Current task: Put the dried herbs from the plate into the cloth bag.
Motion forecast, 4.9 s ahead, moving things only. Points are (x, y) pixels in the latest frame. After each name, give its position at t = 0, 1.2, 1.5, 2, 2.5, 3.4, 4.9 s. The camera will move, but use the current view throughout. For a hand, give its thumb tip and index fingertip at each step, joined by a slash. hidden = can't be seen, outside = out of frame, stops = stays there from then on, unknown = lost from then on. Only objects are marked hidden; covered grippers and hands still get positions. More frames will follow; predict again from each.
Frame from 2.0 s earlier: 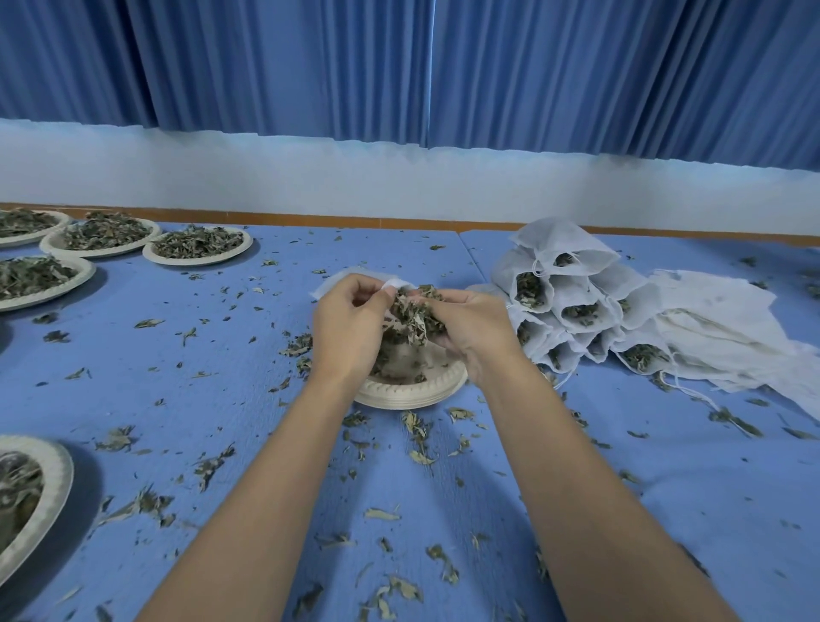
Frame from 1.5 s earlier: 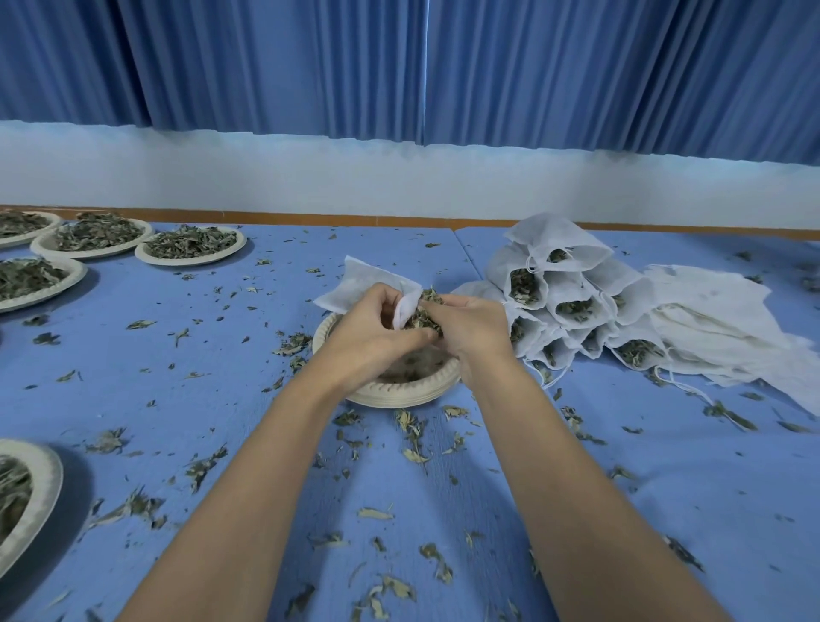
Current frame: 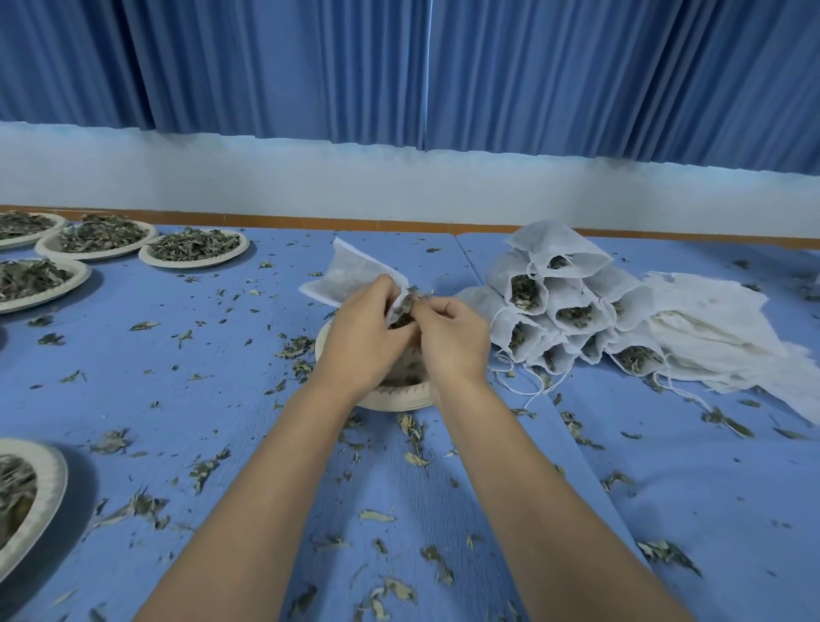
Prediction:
white cloth drawstring bag: (352, 278) (368, 286) (374, 296) (389, 294) (384, 288) (375, 301) (338, 273)
clump of dried herbs: (406, 307) (368, 308) (373, 314) (388, 303) (382, 309) (372, 319) (339, 274)
clump of dried herbs: hidden (373, 358) (373, 358) (373, 358) (373, 358) (373, 358) (345, 354)
left hand: (420, 318)/(395, 318) (333, 297)/(344, 294) (358, 291)/(349, 296) (370, 295)/(377, 293) (376, 290)/(373, 290) (350, 288)/(353, 288) (310, 254)/(309, 258)
right hand: (410, 301)/(409, 306) (399, 304)/(399, 309) (374, 334)/(367, 275) (385, 310)/(387, 289) (387, 303)/(379, 289) (408, 294)/(387, 295) (349, 349)/(345, 343)

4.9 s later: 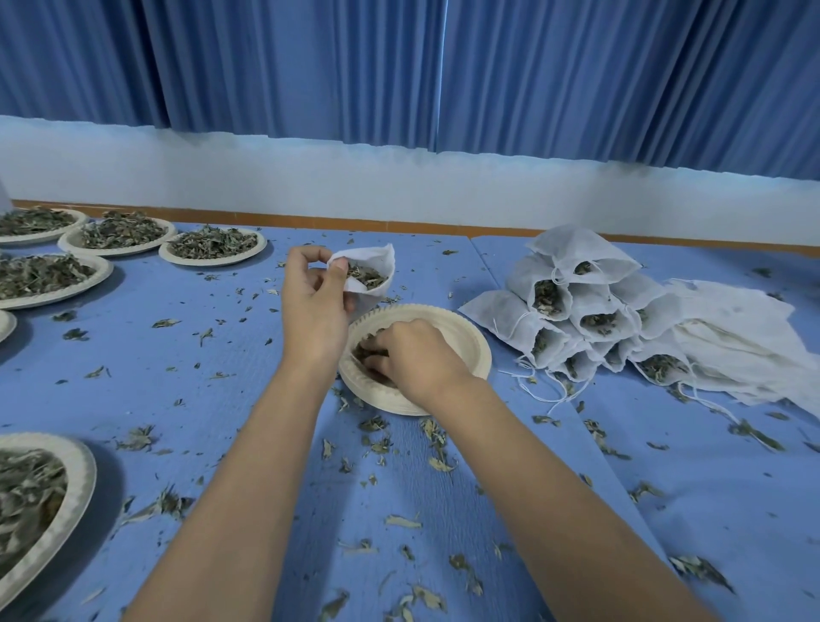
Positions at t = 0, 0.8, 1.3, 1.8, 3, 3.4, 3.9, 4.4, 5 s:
white cloth drawstring bag: (364, 274) (385, 290) (365, 292) (365, 296) (395, 303) (398, 299) (397, 295) (384, 281) (372, 269)
clump of dried herbs: (365, 276) (385, 291) hidden hidden hidden hidden hidden hidden hidden
clump of dried herbs: (372, 357) (440, 317) (422, 316) (430, 325) (403, 312) (405, 305) (401, 299) (386, 283) (373, 272)
left hand: (336, 255)/(336, 259) (361, 267)/(363, 273) (396, 283)/(398, 290) (442, 329)/(423, 314) (360, 303)/(369, 302) (363, 291)/(371, 297) (384, 278)/(369, 290) (367, 264)/(358, 277) (356, 251)/(346, 261)
right hand: (371, 351)/(365, 345) (427, 305)/(432, 299) (418, 304)/(413, 296) (431, 319)/(412, 323) (421, 302)/(424, 310) (422, 301)/(422, 305) (402, 374)/(394, 347) (366, 353)/(357, 342) (397, 336)/(387, 323)

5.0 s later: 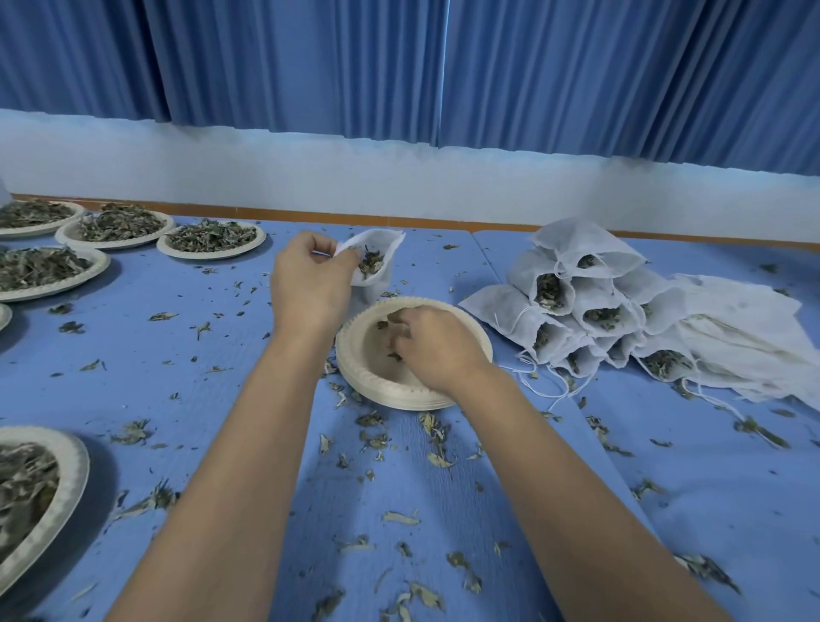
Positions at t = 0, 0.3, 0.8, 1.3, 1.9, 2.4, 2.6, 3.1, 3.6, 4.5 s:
white cloth drawstring bag: (370, 262) (375, 266) (384, 275) (389, 274) (386, 288) (391, 308) (394, 304) (409, 289) (402, 279) (406, 277)
clump of dried herbs: (370, 263) (375, 268) (385, 277) (392, 275) hidden hidden hidden hidden hidden hidden
left hand: (354, 243)/(344, 254) (359, 245)/(349, 258) (368, 253)/(360, 264) (380, 255)/(369, 265) (419, 287)/(413, 287) (450, 319)/(435, 315) (437, 306)/(420, 316) (405, 286)/(394, 298) (381, 284)/(377, 293) (407, 285)/(405, 284)
right hand: (396, 330)/(386, 317) (396, 345)/(394, 354) (417, 340)/(445, 359) (432, 361)/(418, 375) (425, 313)/(422, 306) (444, 300)/(432, 299) (431, 295)/(422, 315) (450, 264)/(429, 275) (429, 360)/(412, 361) (428, 311)/(391, 308)

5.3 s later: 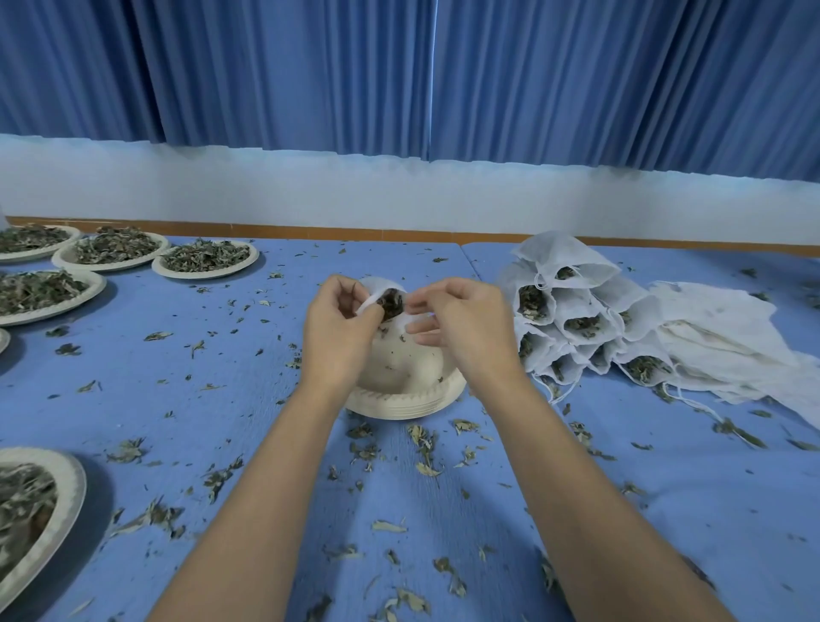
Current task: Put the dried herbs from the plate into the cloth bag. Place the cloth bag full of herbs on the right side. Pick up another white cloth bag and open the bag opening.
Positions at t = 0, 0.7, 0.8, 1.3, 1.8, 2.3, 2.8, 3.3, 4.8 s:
white cloth drawstring bag: (384, 301) (438, 310) (438, 303) (618, 161) (586, 262) (608, 271) stops
white cloth drawstring bag: hidden hidden hidden hidden hidden (732, 303) (725, 309) (731, 306) (399, 286)
left hand: (377, 298)/(368, 299) (425, 336)/(423, 327) (424, 325)/(426, 314) (602, 187)/(624, 154) (597, 265)/(616, 253) (615, 261)/(652, 235) (666, 295)/(690, 289) (658, 303)/(680, 304) (327, 295)/(339, 271)
right hand: (425, 299)/(407, 297) (436, 316)/(451, 319) (437, 309)/(452, 313) (632, 171)/(649, 174) (617, 287)/(611, 285) (714, 293)/(690, 295) (705, 350)/(695, 352) (724, 322)/(726, 309) (488, 276)/(440, 287)

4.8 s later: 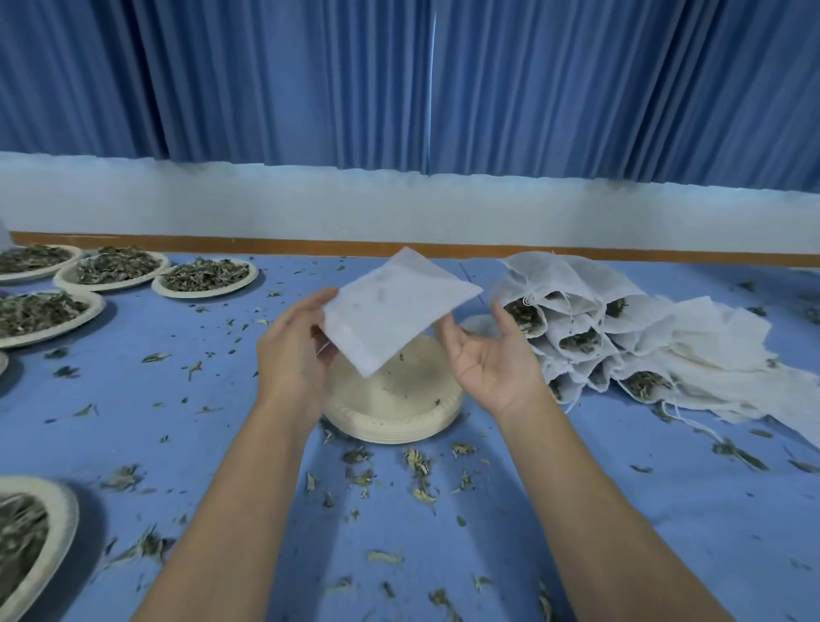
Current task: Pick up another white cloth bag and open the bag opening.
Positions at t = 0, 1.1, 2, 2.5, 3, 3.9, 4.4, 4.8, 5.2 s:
white cloth drawstring bag: (395, 308) (397, 325) (406, 325) (399, 320) (383, 310) (302, 283) (312, 287) (365, 300) (443, 272)
paper plate of dried herbs: (205, 278) (205, 278) (205, 278) (205, 278) (205, 278) (205, 278) (223, 288) (284, 310) (380, 345)
left hand: (323, 317)/(336, 293) (401, 338)/(379, 330) (398, 333)/(394, 328) (372, 327)/(378, 330) (358, 329)/(350, 334) (229, 283)/(220, 288) (223, 295)/(224, 297) unknown
right hand: (483, 297)/(436, 307) (412, 331)/(408, 320) (431, 332)/(425, 325) (414, 306)/(415, 321) (406, 320)/(406, 318) (332, 285)/(310, 278) (342, 287)/(323, 283) (400, 304)/(375, 294) (473, 294)/(457, 263)

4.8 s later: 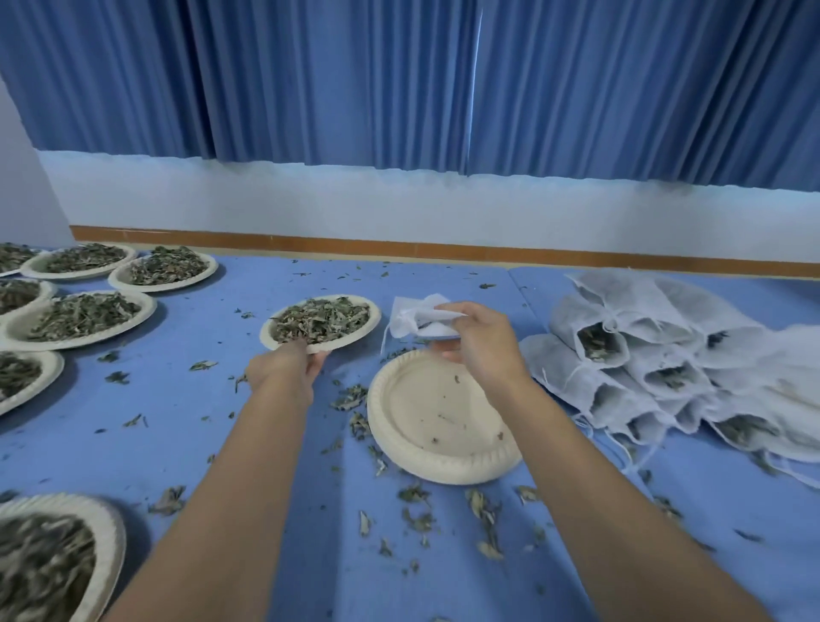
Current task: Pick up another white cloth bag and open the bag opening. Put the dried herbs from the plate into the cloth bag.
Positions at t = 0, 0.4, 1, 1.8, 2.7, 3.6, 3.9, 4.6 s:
white cloth drawstring bag: (423, 318) (515, 293) (479, 322) (438, 344) (384, 335) (383, 351) (402, 345) (418, 355)
paper plate of dried herbs: (333, 321) (444, 375) (452, 420) stops
clump of dried herbs: hidden hidden hidden hidden hidden (434, 390) (450, 361) (448, 360)
right hand: (459, 323)/(433, 312) (550, 319)/(532, 284) (517, 342)/(494, 313) (471, 313)/(477, 281) (411, 311)/(444, 285) (439, 398)/(441, 401) (466, 365)/(460, 362) (457, 365)/(462, 363)

